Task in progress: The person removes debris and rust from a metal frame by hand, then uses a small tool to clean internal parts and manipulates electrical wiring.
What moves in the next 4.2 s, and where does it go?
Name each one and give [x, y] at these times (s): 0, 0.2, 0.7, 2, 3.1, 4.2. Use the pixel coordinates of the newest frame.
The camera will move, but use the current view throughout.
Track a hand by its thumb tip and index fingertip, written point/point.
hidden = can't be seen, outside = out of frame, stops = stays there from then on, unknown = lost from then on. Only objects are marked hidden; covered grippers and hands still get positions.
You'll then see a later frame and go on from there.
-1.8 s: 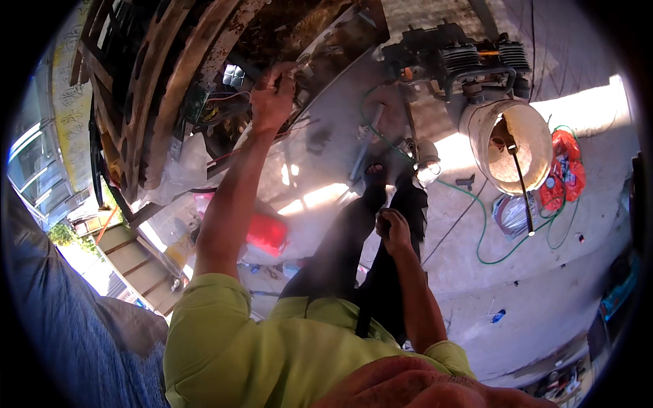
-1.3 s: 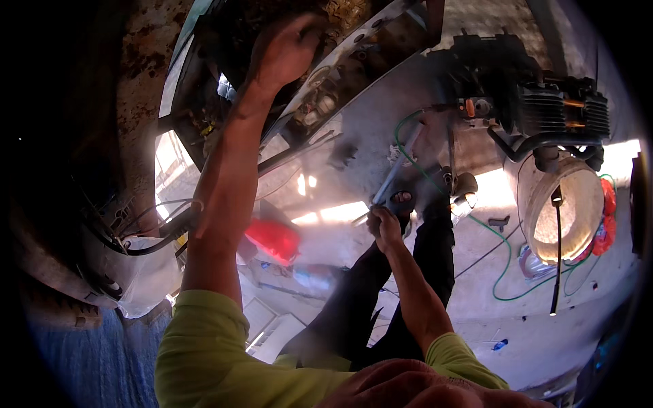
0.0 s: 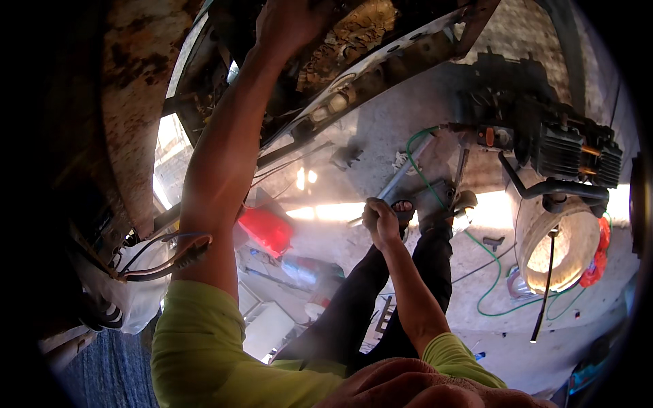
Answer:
left hand: outside outside [305, 4]/outside [344, 12]/outside [355, 13]/outside outside
right hand: [374, 202]/[373, 209] [375, 201]/[374, 210] [375, 201]/[370, 201] [376, 199]/[373, 202] [377, 198]/[371, 197] [379, 196]/[372, 193]

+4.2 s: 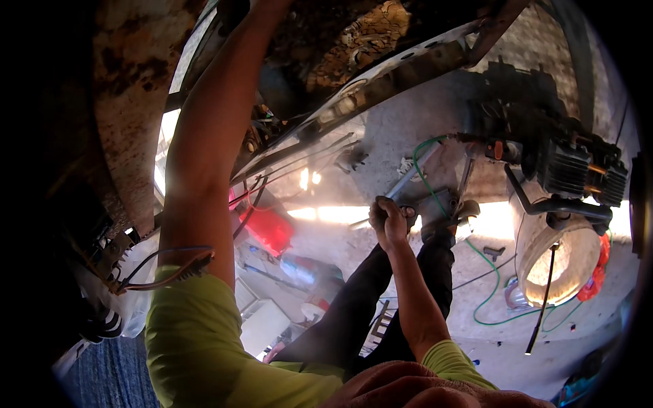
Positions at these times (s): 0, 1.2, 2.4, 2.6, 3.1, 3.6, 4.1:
small rusty metal nut: hidden [420, 64] [441, 88] [454, 94] hidden hidden hidden
left hand: outside [381, 52]/[397, 30] [427, 99]/[441, 70] [439, 105]/[449, 77] [291, 15]/[294, 5] [330, 27]/[347, 11] [306, 41]/[319, 33]
right hand: [382, 202]/[375, 199] [384, 199]/[378, 199] [385, 198]/[379, 194] [388, 195]/[391, 203] [392, 195]/[389, 198] [389, 197]/[386, 201] [389, 197]/[384, 196]

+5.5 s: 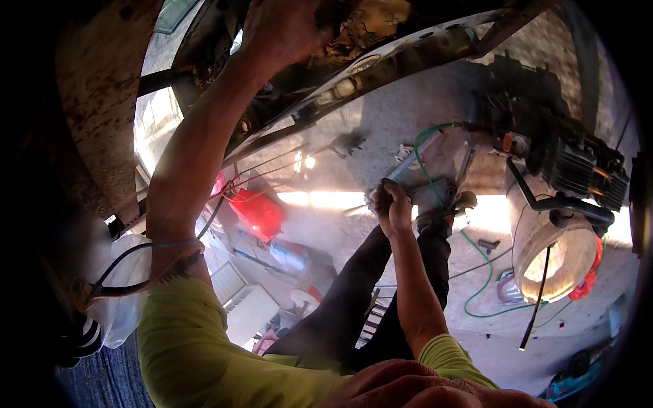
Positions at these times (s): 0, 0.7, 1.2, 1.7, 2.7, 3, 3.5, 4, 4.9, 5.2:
left hand: [324, 27]/[311, 6] outside outside outside [403, 95]/[438, 77] [347, 247]/[352, 239] [268, 242]/[275, 233] [396, 360]/[399, 352] [504, 380]/[504, 380] [488, 395]/[488, 393]
right hand: [389, 184]/[383, 182] [389, 184]/[384, 185] [390, 184]/[386, 187] [390, 184]/[385, 182] [387, 210]/[383, 209] [432, 275]/[429, 271] [345, 349]/[342, 346] [340, 349]/[337, 347] [368, 354]/[368, 352] [374, 357]/[375, 355]

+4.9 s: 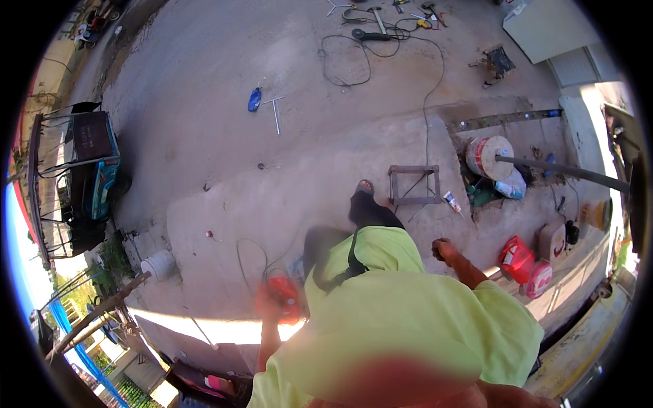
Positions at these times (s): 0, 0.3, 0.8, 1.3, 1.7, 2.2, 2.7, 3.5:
left hand: [276, 293]/[276, 292] [268, 279]/[269, 277] [251, 216]/[251, 215] [305, 157]/[307, 158] [428, 284]/[428, 285] [440, 338]/[439, 335] [448, 358]/[446, 357] [449, 383]/[447, 382]
right hand: [433, 245]/[432, 246] [426, 257]/[425, 259] [386, 299]/[385, 300] [390, 299]/[389, 298] [432, 310]/[433, 306] [444, 347]/[443, 345] [411, 379]/[410, 377] [415, 394]/[414, 394]

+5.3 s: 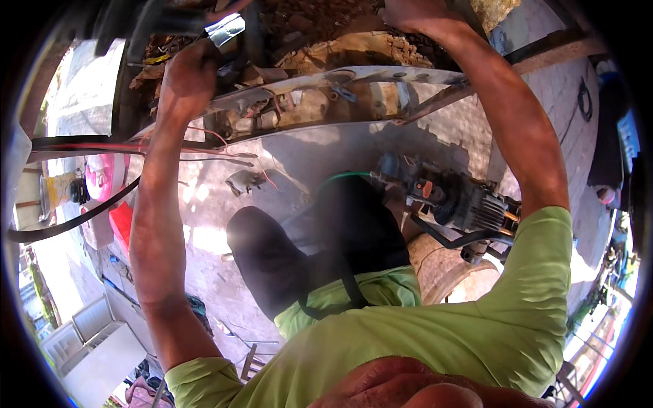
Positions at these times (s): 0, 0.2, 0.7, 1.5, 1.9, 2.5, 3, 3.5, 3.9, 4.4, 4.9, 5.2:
right hand: [381, 11]/[384, 2] outside outside outside [388, 28]/[381, 17] [398, 26]/[398, 21] outside outside [426, 18]/[410, 8] [407, 47]/[407, 44] outside outside

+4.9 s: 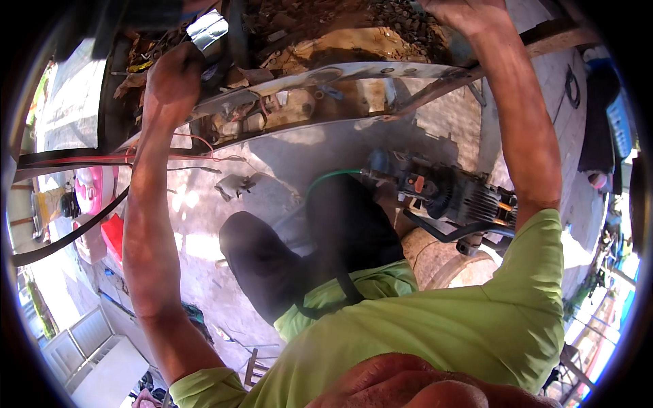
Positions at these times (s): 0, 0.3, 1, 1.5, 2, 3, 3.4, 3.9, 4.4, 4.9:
right hand: outside outside [324, 27]/[331, 19] outside [363, 14]/[366, 6] [350, 9]/outside [298, 13]/outside [347, 6]/outside outside [281, 46]/[272, 22]

